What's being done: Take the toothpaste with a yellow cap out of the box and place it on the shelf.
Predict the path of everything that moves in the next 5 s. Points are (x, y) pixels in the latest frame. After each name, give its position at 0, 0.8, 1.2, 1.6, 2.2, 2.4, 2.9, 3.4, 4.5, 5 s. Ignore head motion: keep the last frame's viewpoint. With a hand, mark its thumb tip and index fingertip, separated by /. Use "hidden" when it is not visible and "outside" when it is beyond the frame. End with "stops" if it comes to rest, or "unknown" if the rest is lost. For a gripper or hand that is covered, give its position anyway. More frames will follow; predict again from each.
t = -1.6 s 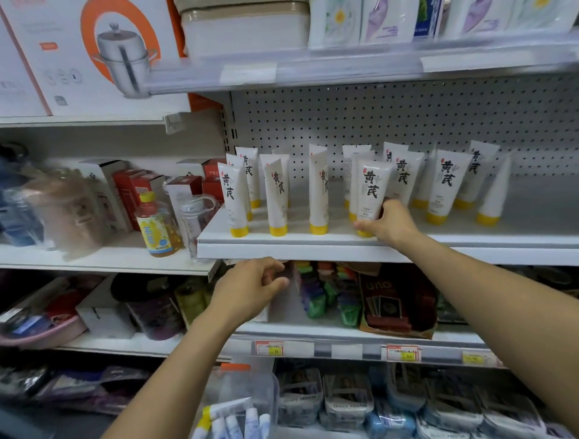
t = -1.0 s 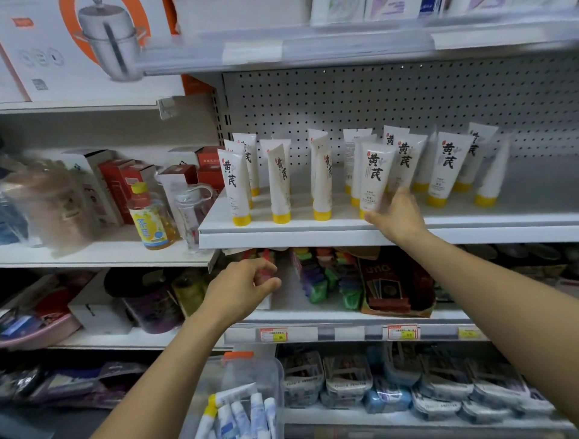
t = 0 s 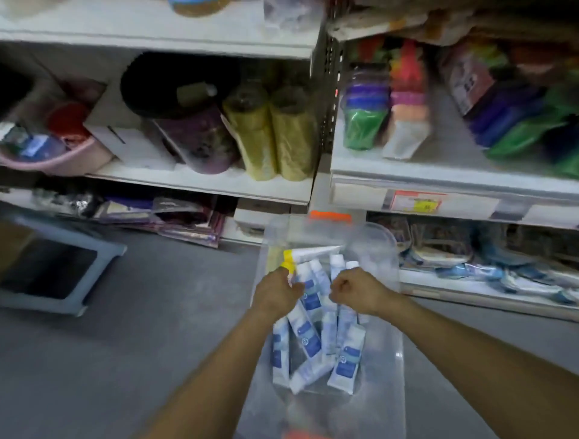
white toothpaste tube with yellow cap: (312, 253) (310, 258) (336, 268) (441, 268) outside hidden hidden hidden hidden hidden
white toothpaste tube with yellow cap: (287, 269) hidden hidden (365, 280) outside hidden hidden hidden hidden hidden
left hand: (301, 283)/(288, 274) (297, 284)/(285, 252) (300, 279)/(280, 282) (357, 277)/(362, 313) outside unknown
right hand: (332, 299)/(337, 303) (316, 249)/(316, 255) (346, 251)/(344, 257) (422, 247)/(417, 253) outside unknown

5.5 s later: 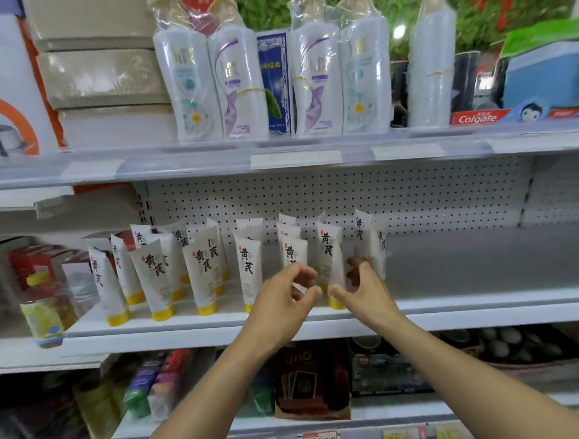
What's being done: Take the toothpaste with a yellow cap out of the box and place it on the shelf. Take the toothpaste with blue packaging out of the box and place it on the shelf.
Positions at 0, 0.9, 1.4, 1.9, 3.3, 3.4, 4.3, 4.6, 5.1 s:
blue and white toothpaste tube: outside outside outside outside outside outside outside outside (462, 335)
blue and white toothpaste tube: outside outside outside outside outside outside outside outside (450, 362)
left hand: (320, 286)/(320, 278) (341, 191)/(340, 193) (337, 202)/(331, 194) (202, 290)/(202, 279) outside outside outside outside (463, 379)/(434, 343)
right hand: (329, 285)/(346, 261) (377, 189)/(374, 196) (362, 199)/(354, 190) (244, 275)/(239, 259) outside outside outside outside (471, 373)/(444, 343)

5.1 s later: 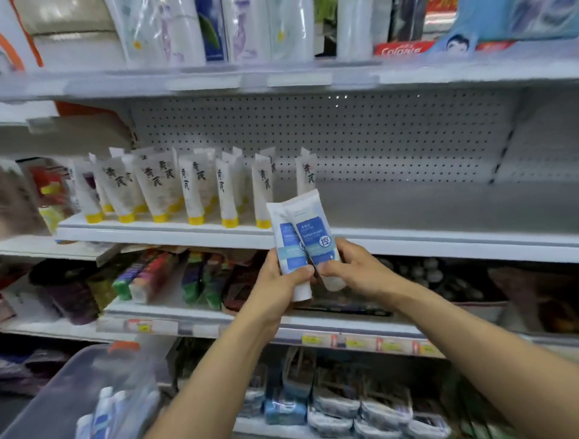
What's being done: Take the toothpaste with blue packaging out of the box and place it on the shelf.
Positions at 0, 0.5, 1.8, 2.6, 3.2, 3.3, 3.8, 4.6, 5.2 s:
blue and white toothpaste tube: (315, 237) (401, 181) (366, 169) stops
blue and white toothpaste tube: (289, 250) (353, 196) (359, 162) (395, 174) stops
left hand: (311, 270)/(303, 246) (370, 208)/(356, 200) (368, 173)/(365, 170) (364, 193)/(358, 191) (371, 199)/(364, 195) (375, 203)/(367, 197) (295, 276)/(287, 263) (12, 436)/(11, 438) outside
right hand: (317, 266)/(312, 247) (388, 205)/(392, 192) (361, 195)/(365, 185) (382, 201)/(388, 186) (396, 197)/(408, 186) (400, 203)/(403, 192) (326, 259)/(317, 241) (83, 402)/(80, 399) outside

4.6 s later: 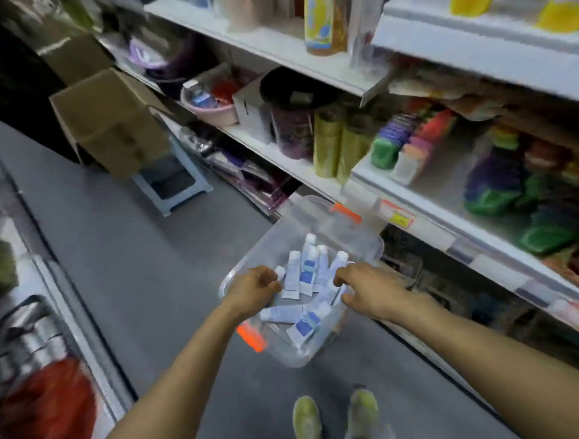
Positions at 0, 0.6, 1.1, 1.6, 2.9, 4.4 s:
blue and white toothpaste tube: (308, 324) (304, 324) (305, 309) (345, 301) hidden hidden
blue and white toothpaste tube: (283, 313) (293, 313) (287, 305) (291, 304) hidden hidden
left hand: (280, 285)/(277, 284) (288, 318)/(282, 304) (288, 319)/(280, 310) (293, 307)/(300, 305) unknown
right hand: (343, 290)/(334, 278) (314, 311)/(311, 305) (304, 309)/(306, 298) (344, 296)/(352, 307) unknown

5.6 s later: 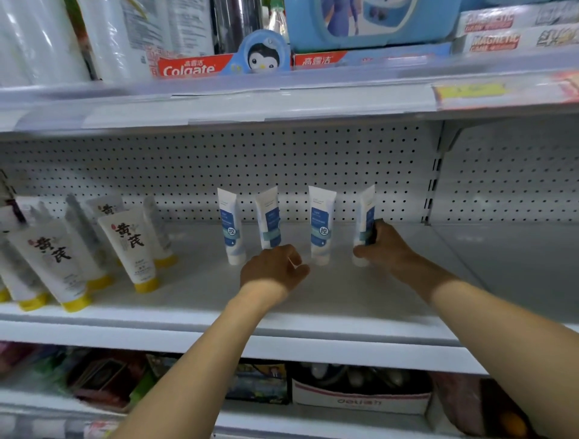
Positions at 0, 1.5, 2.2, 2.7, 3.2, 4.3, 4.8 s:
blue and white toothpaste tube: outside outside outside outside outside outside (177, 414)
left hand: (307, 264)/(300, 264) outside outside outside outside outside outside/(188, 419)
right hand: (353, 252)/(363, 231) outside outside outside outside outside outside/(230, 422)

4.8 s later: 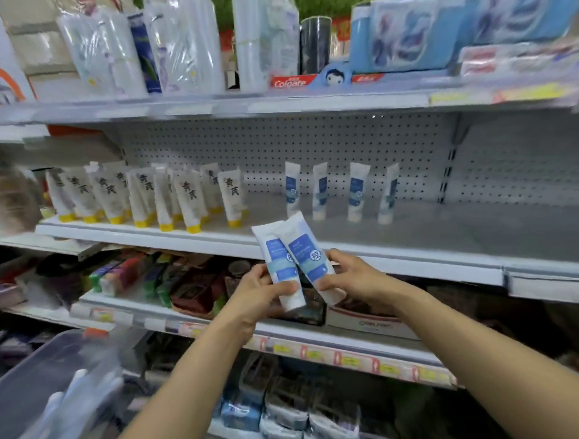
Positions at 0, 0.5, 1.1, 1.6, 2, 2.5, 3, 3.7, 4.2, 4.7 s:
blue and white toothpaste tube: (311, 257) (412, 217) (429, 191) (423, 194) (426, 192) (426, 192) (426, 192) (426, 192) (426, 192) hidden
blue and white toothpaste tube: (280, 264) (379, 225) (371, 201) (384, 201) (399, 201) (452, 197) (474, 192) (475, 194) (469, 197) hidden
left hand: (297, 285)/(286, 267) (392, 247)/(373, 232) (381, 216)/(360, 208) (388, 216)/(371, 209) (402, 213)/(386, 207) (433, 215)/(418, 215) (409, 232)/(408, 231) (409, 239)/(399, 233) (325, 265)/(315, 251) (80, 373)/(79, 359)
right hand: (312, 283)/(310, 266) (412, 245)/(406, 228) (419, 210)/(424, 198) (414, 218)/(423, 204) (409, 225)/(408, 214) (433, 228)/(433, 217) (454, 221)/(456, 208) (458, 218)/(465, 210) (360, 254)/(355, 234) (133, 344)/(139, 326)

